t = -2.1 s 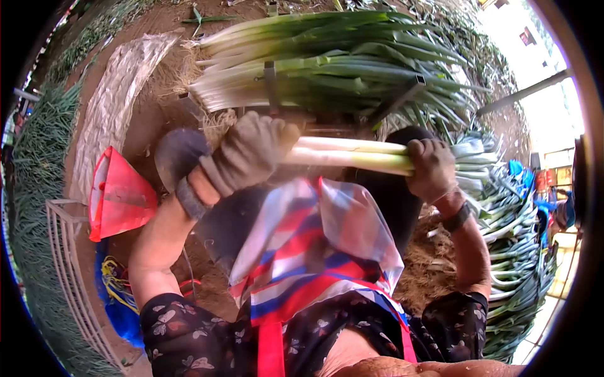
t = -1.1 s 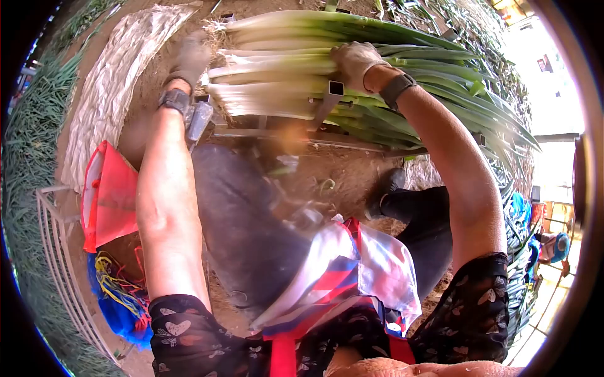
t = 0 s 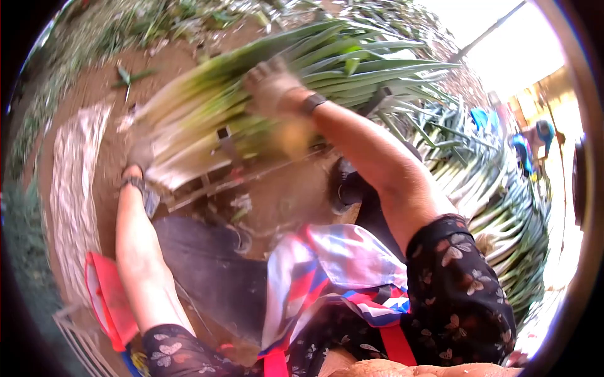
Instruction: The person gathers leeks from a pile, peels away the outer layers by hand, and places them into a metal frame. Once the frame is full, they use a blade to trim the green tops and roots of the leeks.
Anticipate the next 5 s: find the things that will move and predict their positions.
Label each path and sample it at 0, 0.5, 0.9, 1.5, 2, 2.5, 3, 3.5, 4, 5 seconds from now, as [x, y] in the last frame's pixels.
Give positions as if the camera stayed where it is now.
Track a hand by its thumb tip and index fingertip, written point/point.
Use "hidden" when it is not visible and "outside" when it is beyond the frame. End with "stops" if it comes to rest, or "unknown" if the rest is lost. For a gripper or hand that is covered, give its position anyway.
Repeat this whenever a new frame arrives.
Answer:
bunch of leeks: hidden hidden [452, 173] [425, 150] [447, 180] [466, 227] [486, 244] [494, 254] [452, 246] [482, 226]
left hand: [147, 149]/[157, 138] [168, 140]/[167, 135] [165, 140]/[161, 124] [203, 160]/[186, 152] [270, 170]/[255, 150] [446, 227]/[466, 216] [455, 237]/[457, 211] [416, 343]/[404, 320] [376, 359]/[375, 346] [510, 239]/[510, 189]
right hand: [247, 105]/[249, 77] [246, 105]/[249, 93] [427, 180]/[426, 180] [414, 154]/[420, 157] [440, 199]/[434, 195] [462, 247]/[454, 244] [459, 300]/[467, 279] [456, 221]/[470, 212] [432, 185]/[432, 185] [452, 238]/[491, 192]

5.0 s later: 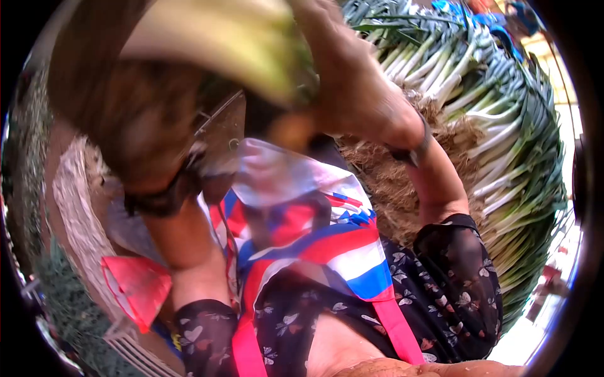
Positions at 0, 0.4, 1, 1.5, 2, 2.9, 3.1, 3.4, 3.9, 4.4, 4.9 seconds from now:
bunch of leeks: [255, 57] [419, 45] [508, 106] [508, 105] [487, 89] [105, 64] [97, 98] [98, 97] [116, 84] [113, 82] [123, 77]
long green leek leaf: hidden hidden hidden [289, 115] hidden hidden hidden hidden [203, 178] stops
left hand: [124, 58]/outside [314, 4]/outside [406, 135]/[399, 106] [174, 116]/[174, 115] [175, 143]/[168, 136] [118, 115]/[117, 119] [100, 113]/[103, 115] [93, 120]/[86, 126] [104, 116]/[108, 117] [92, 123]/[96, 122] [109, 115]/[106, 122]
right hand: [277, 102]/[277, 5] [399, 33]/[418, 11] unknown

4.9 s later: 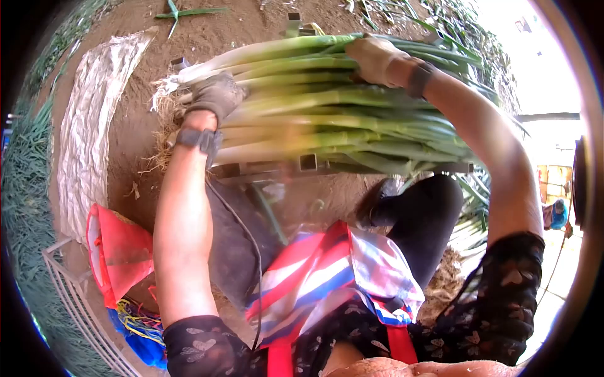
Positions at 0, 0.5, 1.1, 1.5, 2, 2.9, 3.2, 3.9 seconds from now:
bunch of leeks with roots: hidden hidden [448, 199] [437, 175] [429, 176] [467, 278] [474, 306] outside
left hand: [241, 86]/[226, 87] [224, 90]/[219, 86] [373, 199]/[364, 201] [361, 214]/[363, 211] [370, 206]/[367, 204] [456, 262]/[472, 262] [461, 306]/[484, 287] [287, 354]/[292, 339]
right hand: [356, 74]/[356, 58] [444, 156]/[453, 136] [423, 209]/[433, 205] [425, 172]/[435, 176] [422, 181]/[430, 184] [453, 283]/[450, 274] [466, 318]/[461, 308] outside/[352, 368]

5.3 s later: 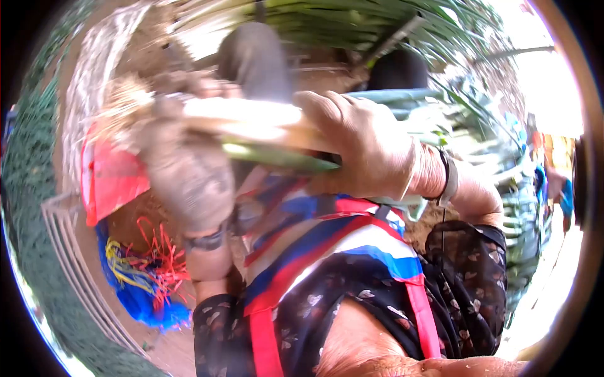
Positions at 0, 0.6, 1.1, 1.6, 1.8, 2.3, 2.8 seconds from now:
bunch of leeks with roots: [302, 132] [292, 137] [307, 137] [285, 136] [261, 132] [260, 136] [270, 137]
pair of leeks with roots: hidden [528, 141] [521, 132] [481, 136] [423, 132] [397, 125] [499, 74]
left hand: [154, 110]/[179, 80] [271, 127]/[263, 83] [329, 161]/[338, 104] [369, 125]/[372, 108] [386, 117]/[398, 103] [335, 104]/[341, 83] [254, 2]/outside
right hand: [314, 173]/[308, 107] [530, 138]/[534, 121] [520, 128]/[519, 119] [466, 133]/[473, 114] [423, 157]/[431, 140] [389, 161]/[403, 119] [506, 109]/[511, 88]

